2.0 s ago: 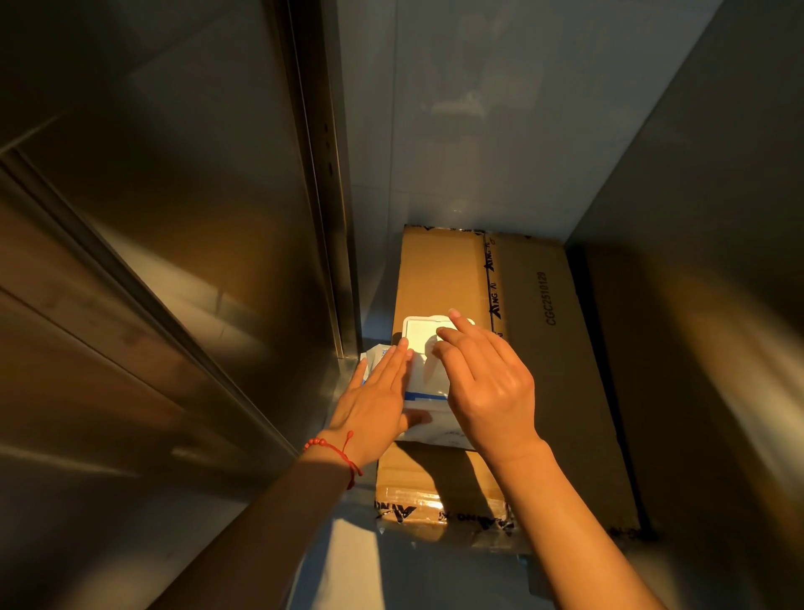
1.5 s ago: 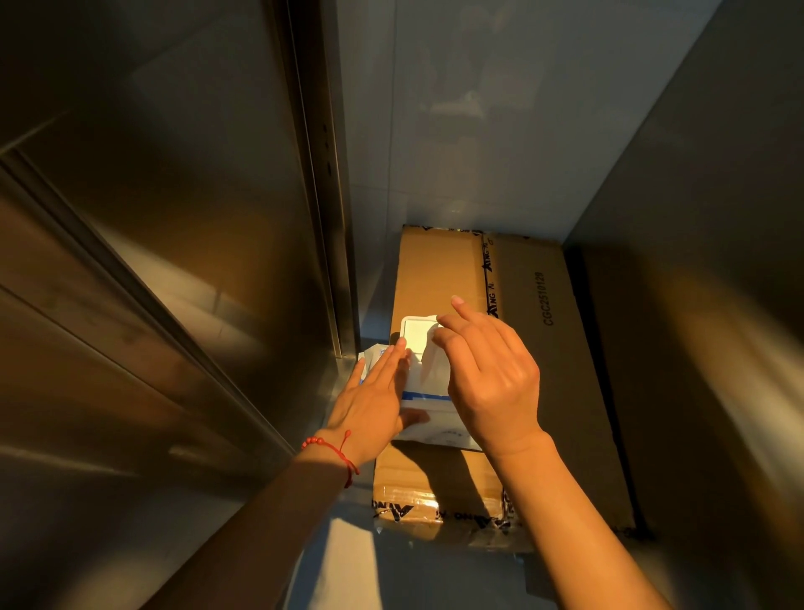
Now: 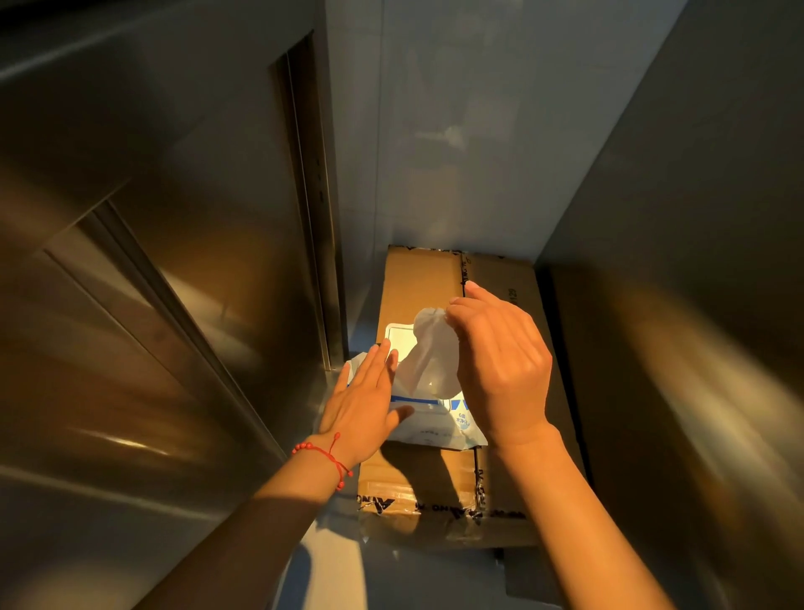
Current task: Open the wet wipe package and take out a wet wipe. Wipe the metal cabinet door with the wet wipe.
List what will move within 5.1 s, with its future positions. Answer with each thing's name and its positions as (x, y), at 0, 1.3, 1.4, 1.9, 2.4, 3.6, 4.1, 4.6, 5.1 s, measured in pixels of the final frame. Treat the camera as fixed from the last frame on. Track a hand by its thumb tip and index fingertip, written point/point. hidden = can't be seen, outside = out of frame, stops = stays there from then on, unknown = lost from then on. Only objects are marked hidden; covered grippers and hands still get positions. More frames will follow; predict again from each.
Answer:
white wet wipe: (432, 352) (520, 354) (527, 354) (535, 413) (610, 417) hidden hidden hidden hidden
left hand: (414, 397)/(396, 337) (499, 300)/(517, 255) (499, 298)/(515, 272) (521, 310)/(512, 310) (613, 327)/(609, 295) unknown
right hand: (441, 319)/(454, 305) (536, 295)/(530, 292) (543, 294)/(534, 295) (564, 366)/(586, 334) (631, 373)/(666, 326) unknown

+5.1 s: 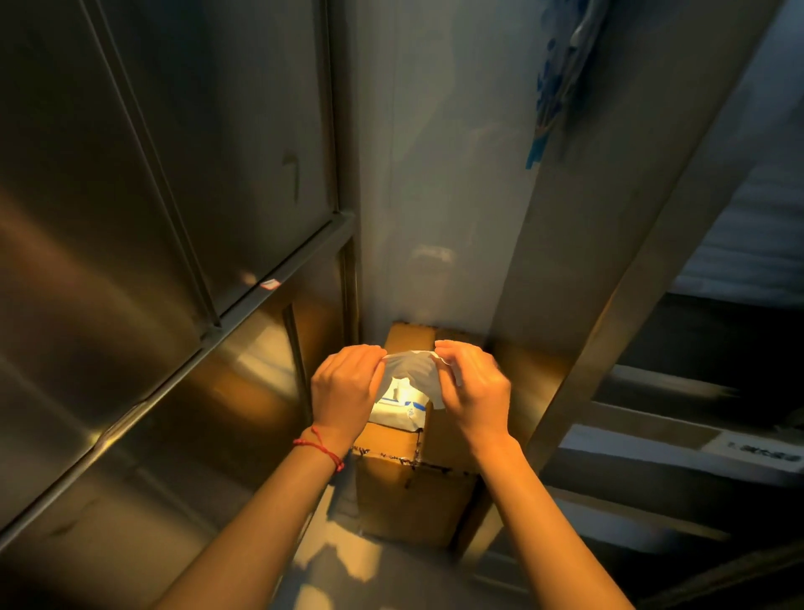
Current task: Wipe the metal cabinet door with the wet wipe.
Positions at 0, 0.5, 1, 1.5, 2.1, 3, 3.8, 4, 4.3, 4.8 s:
white wet wipe: (412, 370) (393, 448) (372, 529) (401, 594) outside outside outside stops
left hand: (382, 362)/(383, 357) (374, 437)/(372, 431) (352, 527)/(354, 516) (400, 596)/(391, 575) outside outside outside outside outside outside
right hand: (437, 357)/(439, 352) (408, 448)/(414, 440) (382, 529)/(390, 513) (410, 592)/(415, 574) outside outside outside outside outside outside

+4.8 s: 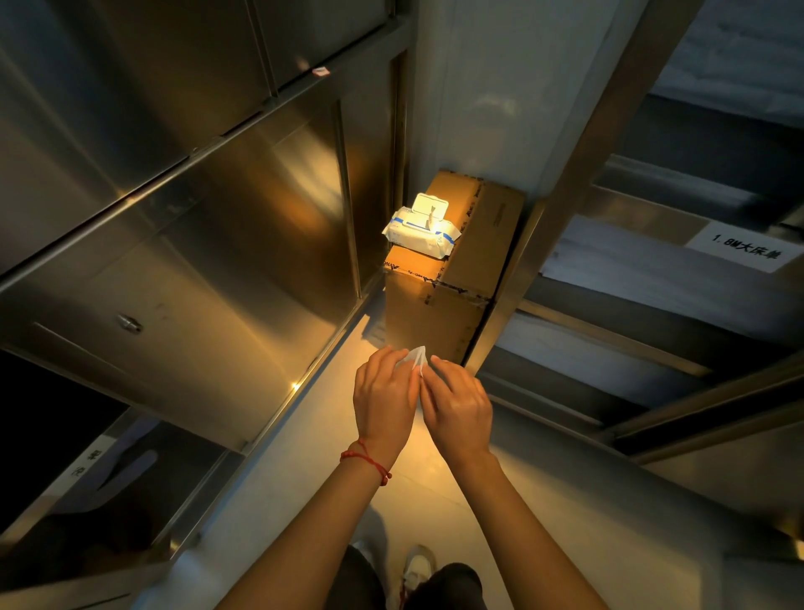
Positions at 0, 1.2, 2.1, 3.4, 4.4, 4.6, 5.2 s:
white wet wipe: (416, 360) (392, 364) (314, 413) (180, 563) outside outside outside
left hand: (424, 394)/(410, 370) (393, 397)/(386, 374) (316, 432)/(298, 412) (183, 596)/(162, 597) outside outside outside
right hand: (414, 391)/(425, 369) (396, 374)/(400, 353) (313, 416)/(318, 409) (200, 580)/(192, 556) outside outside outside

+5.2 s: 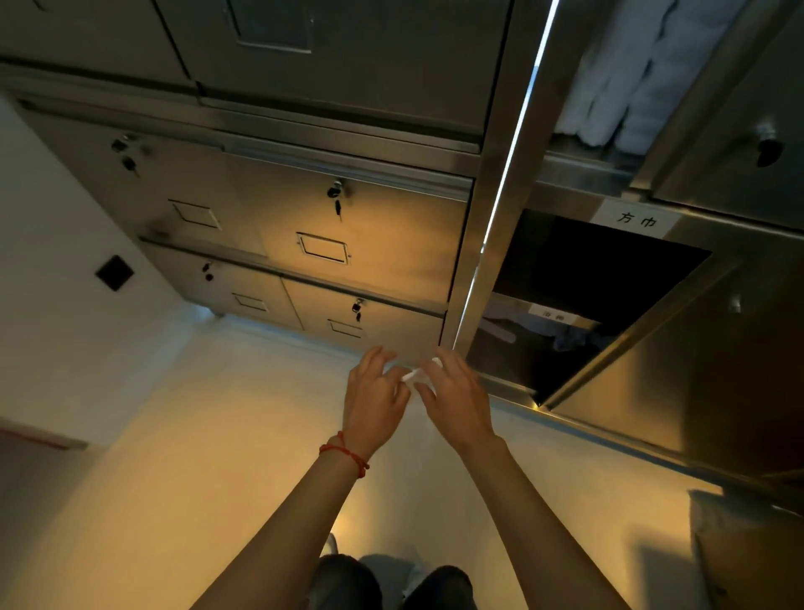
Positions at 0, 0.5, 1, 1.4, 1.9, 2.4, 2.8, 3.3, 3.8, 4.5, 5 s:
white wet wipe: (413, 374) (315, 367) (235, 344) (225, 327) (227, 295) (206, 259) (148, 215) (90, 167) (82, 156) (81, 150) (103, 143)
left hand: (399, 378)/(406, 366) (309, 381)/(307, 367) (223, 363)/(218, 346) (215, 348)/(207, 329) (224, 311)/(218, 293) (190, 269)/(184, 249) (133, 214)/(128, 199) (90, 172)/(88, 158) (84, 173)/(75, 156) (73, 149)/(81, 145) (97, 143)/(108, 135)
right hand: (419, 390)/(419, 363) (330, 368)/(325, 360) (252, 352)/(249, 343) (240, 337)/(236, 323) (233, 300)/(229, 289) (208, 261)/(194, 246) (156, 221)/(139, 203) (81, 155)/(87, 151) (74, 144)/(62, 128) (95, 168)/(85, 142) (90, 134)/(103, 121)

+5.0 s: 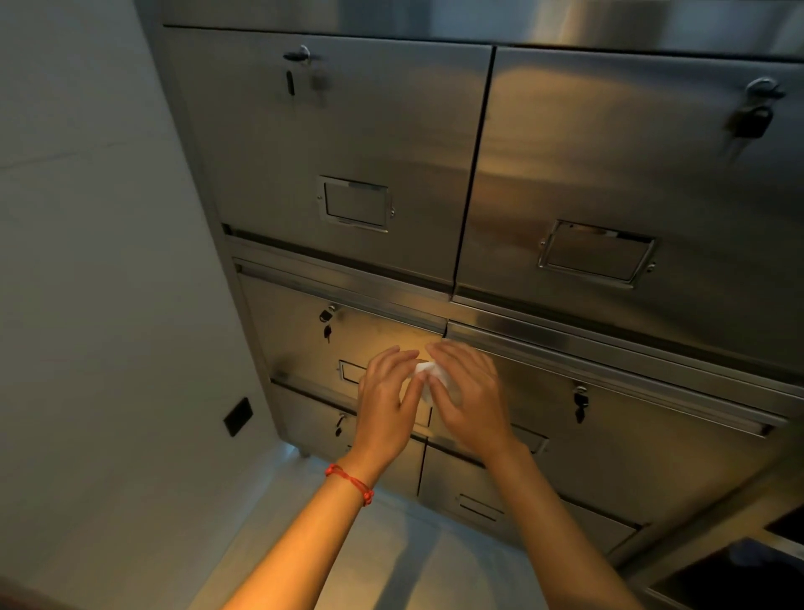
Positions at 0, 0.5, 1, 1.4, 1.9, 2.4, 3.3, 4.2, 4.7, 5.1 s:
white wet wipe: (427, 372) (465, 326) (493, 255) (483, 179) (482, 76) outside outside outside outside outside
left hand: (419, 371)/(424, 360) (461, 330)/(459, 314) (476, 266)/(470, 241) (464, 193)/(463, 171) (454, 93)/(460, 67) (497, 13)/outside outside outside outside outside
right hand: (430, 370)/(428, 348) (472, 330)/(471, 319) (506, 267)/(506, 247) (499, 192)/(496, 172) (497, 92)/(500, 64) (552, 0)/outside outside outside outside outside

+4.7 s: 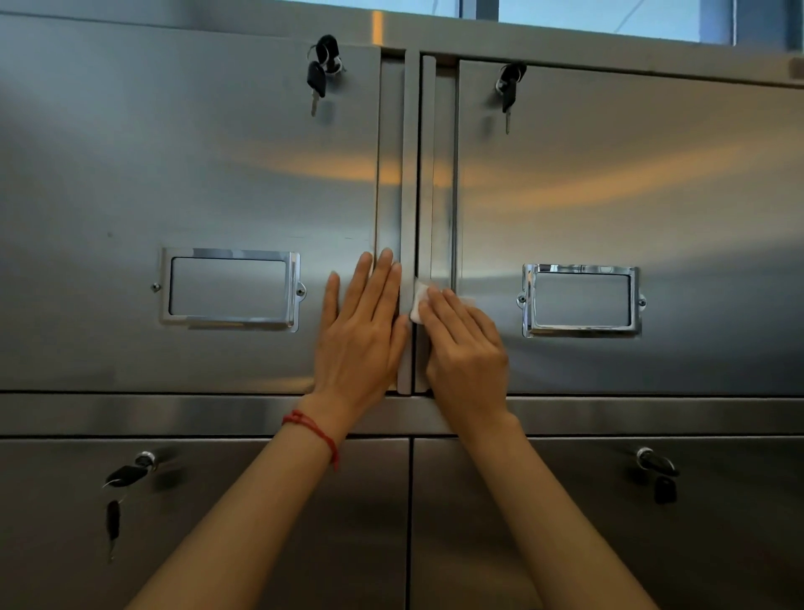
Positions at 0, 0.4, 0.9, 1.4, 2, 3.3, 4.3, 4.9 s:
white wet wipe: (423, 302) (423, 284) (425, 260) (425, 246) (426, 243) (423, 240) (426, 231) (426, 234)
left hand: (405, 309)/(392, 263) (395, 278)/(381, 230) (388, 258)/(374, 207) (383, 258)/(375, 211) (378, 264)/(374, 210) stops
right hand: (433, 325)/(429, 298) (431, 315)/(428, 285) (435, 293)/(428, 262) (436, 274)/(428, 247) (439, 275)/(428, 243) (433, 256)/(424, 238) (430, 271)/(431, 234) (437, 272)/(428, 236)

